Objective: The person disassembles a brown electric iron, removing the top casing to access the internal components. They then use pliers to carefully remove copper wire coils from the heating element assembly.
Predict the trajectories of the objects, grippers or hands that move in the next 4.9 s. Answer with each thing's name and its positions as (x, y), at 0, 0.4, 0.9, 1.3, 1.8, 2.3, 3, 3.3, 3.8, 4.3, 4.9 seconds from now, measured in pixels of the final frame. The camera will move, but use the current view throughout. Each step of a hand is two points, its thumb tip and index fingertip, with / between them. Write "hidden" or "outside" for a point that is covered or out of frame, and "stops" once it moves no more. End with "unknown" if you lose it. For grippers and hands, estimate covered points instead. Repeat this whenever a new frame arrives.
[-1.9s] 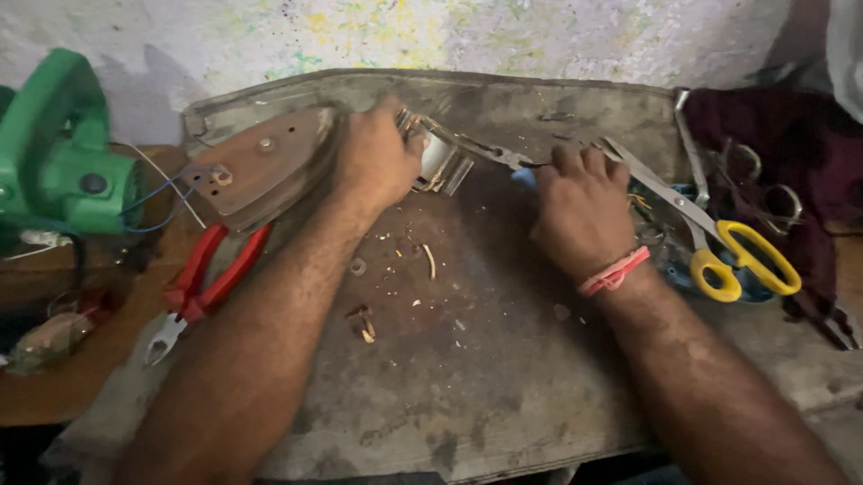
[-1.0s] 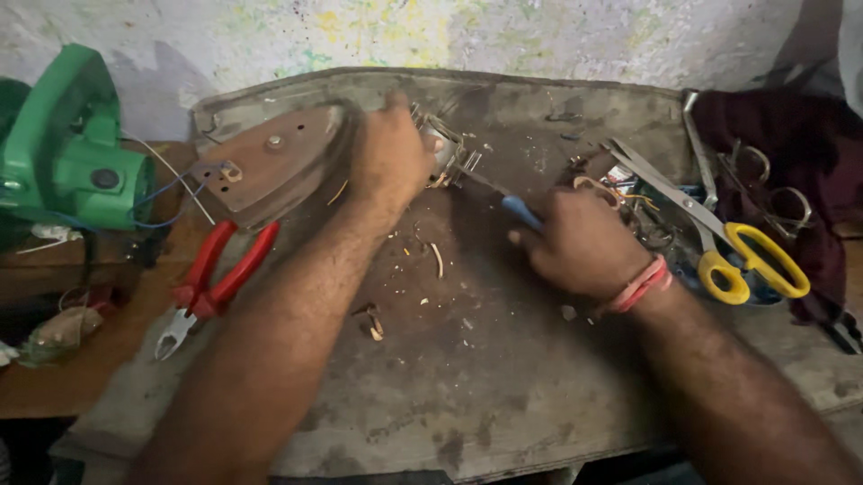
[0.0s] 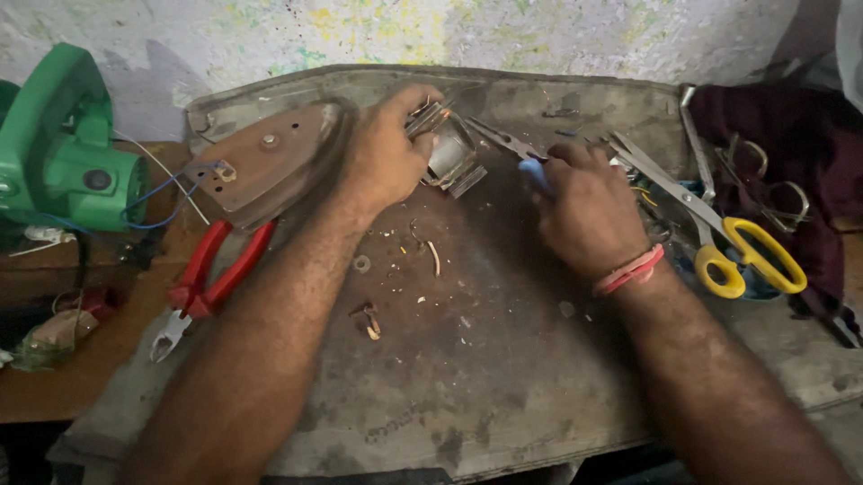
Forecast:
metal core with copper coil: (449, 152) (447, 154) (442, 154) (441, 155) (444, 157) (441, 159) (444, 154) (449, 163) (441, 163) (436, 170) (444, 171)
blue-handled needle-nose pliers: (529, 158) (517, 169) (522, 170) (524, 175) (518, 178) (512, 175) (504, 212) (530, 194) (527, 184) (527, 190) (547, 174)
left hand: (432, 138)/(435, 94) (432, 138)/(437, 96) (429, 141)/(427, 104) (427, 143)/(426, 108) (431, 144)/(432, 109) (449, 155)/(434, 116) (451, 155)/(430, 121) (444, 159)/(427, 111) (419, 158)/(430, 116) (420, 141)/(423, 129) (429, 148)/(432, 133)
right hand: (537, 191)/(541, 171) (531, 205)/(538, 187) (546, 212)/(544, 194) (556, 222)/(554, 208) (539, 220)/(544, 212) (523, 214)/(537, 209) (527, 251)/(518, 217) (547, 238)/(548, 211) (534, 220)/(545, 205) (526, 231)/(535, 203) (543, 213)/(560, 187)

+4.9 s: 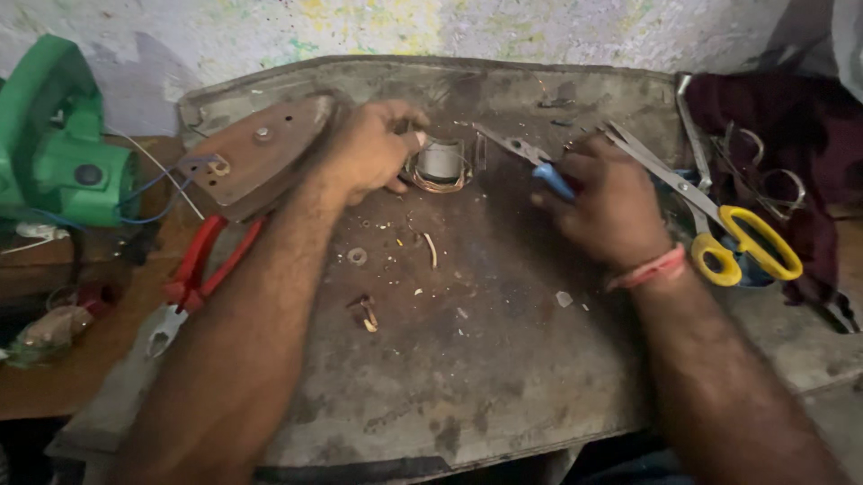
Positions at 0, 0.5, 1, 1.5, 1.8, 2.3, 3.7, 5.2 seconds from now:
metal core with copper coil: (440, 162) (456, 167) (454, 167) (453, 164) (451, 165) (454, 166) (450, 168) (447, 169)
blue-handled needle-nose pliers: (542, 164) (550, 140) (536, 151) (530, 157) (529, 161) (531, 164) (536, 175) hidden
left hand: (424, 139)/(428, 124) (434, 167)/(437, 146) (456, 171)/(482, 116) (456, 146)/(463, 116) (458, 148)/(451, 135) (438, 148)/(454, 128) (453, 144)/(455, 143) (436, 149)/(460, 117)
right hand: (539, 203)/(555, 177) (533, 174)/(553, 164) (520, 184)/(545, 179) (515, 190)/(535, 175) (515, 192)/(538, 184) (515, 194)/(534, 183) (526, 204)/(544, 175) (486, 170)/(487, 147)

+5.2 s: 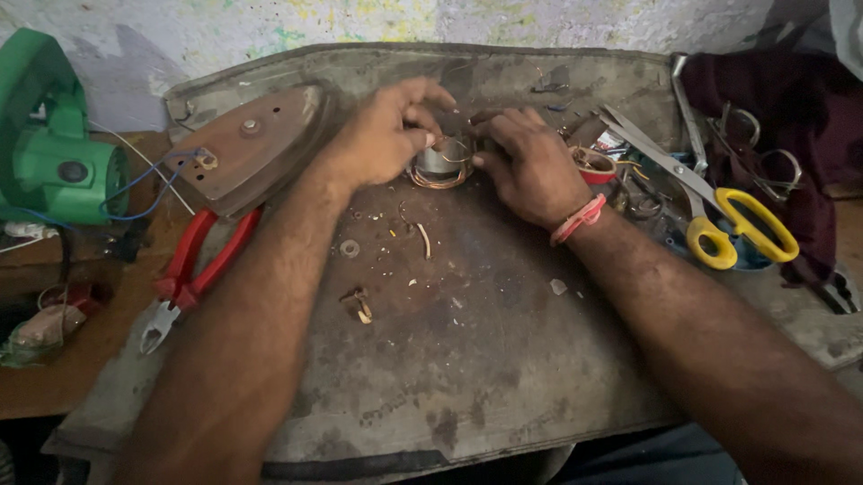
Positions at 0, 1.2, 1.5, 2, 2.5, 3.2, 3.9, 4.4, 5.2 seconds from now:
metal core with copper coil: (440, 158) (438, 156) (444, 154) (451, 154) (450, 151) (458, 151) (456, 160) (459, 158) (450, 167)
thin copper wire strand: (456, 143) (486, 159) (510, 155) (510, 158) (502, 153) (508, 149) (514, 144) (517, 133) (507, 161)
left hand: (428, 136)/(452, 103) (427, 118)/(430, 118) (425, 119)/(426, 117) (442, 141)/(440, 99) (441, 161)/(442, 110) (455, 162)/(450, 94) (461, 144)/(458, 118) (478, 146)/(467, 136) (454, 146)/(446, 91)
right hand: (480, 157)/(479, 134) (495, 185)/(493, 185) (531, 171)/(526, 173) (519, 143)/(526, 161) (510, 141)/(498, 154) (476, 186)/(489, 184) (504, 169)/(495, 156) (527, 139)/(522, 136) (542, 159)/(521, 122)

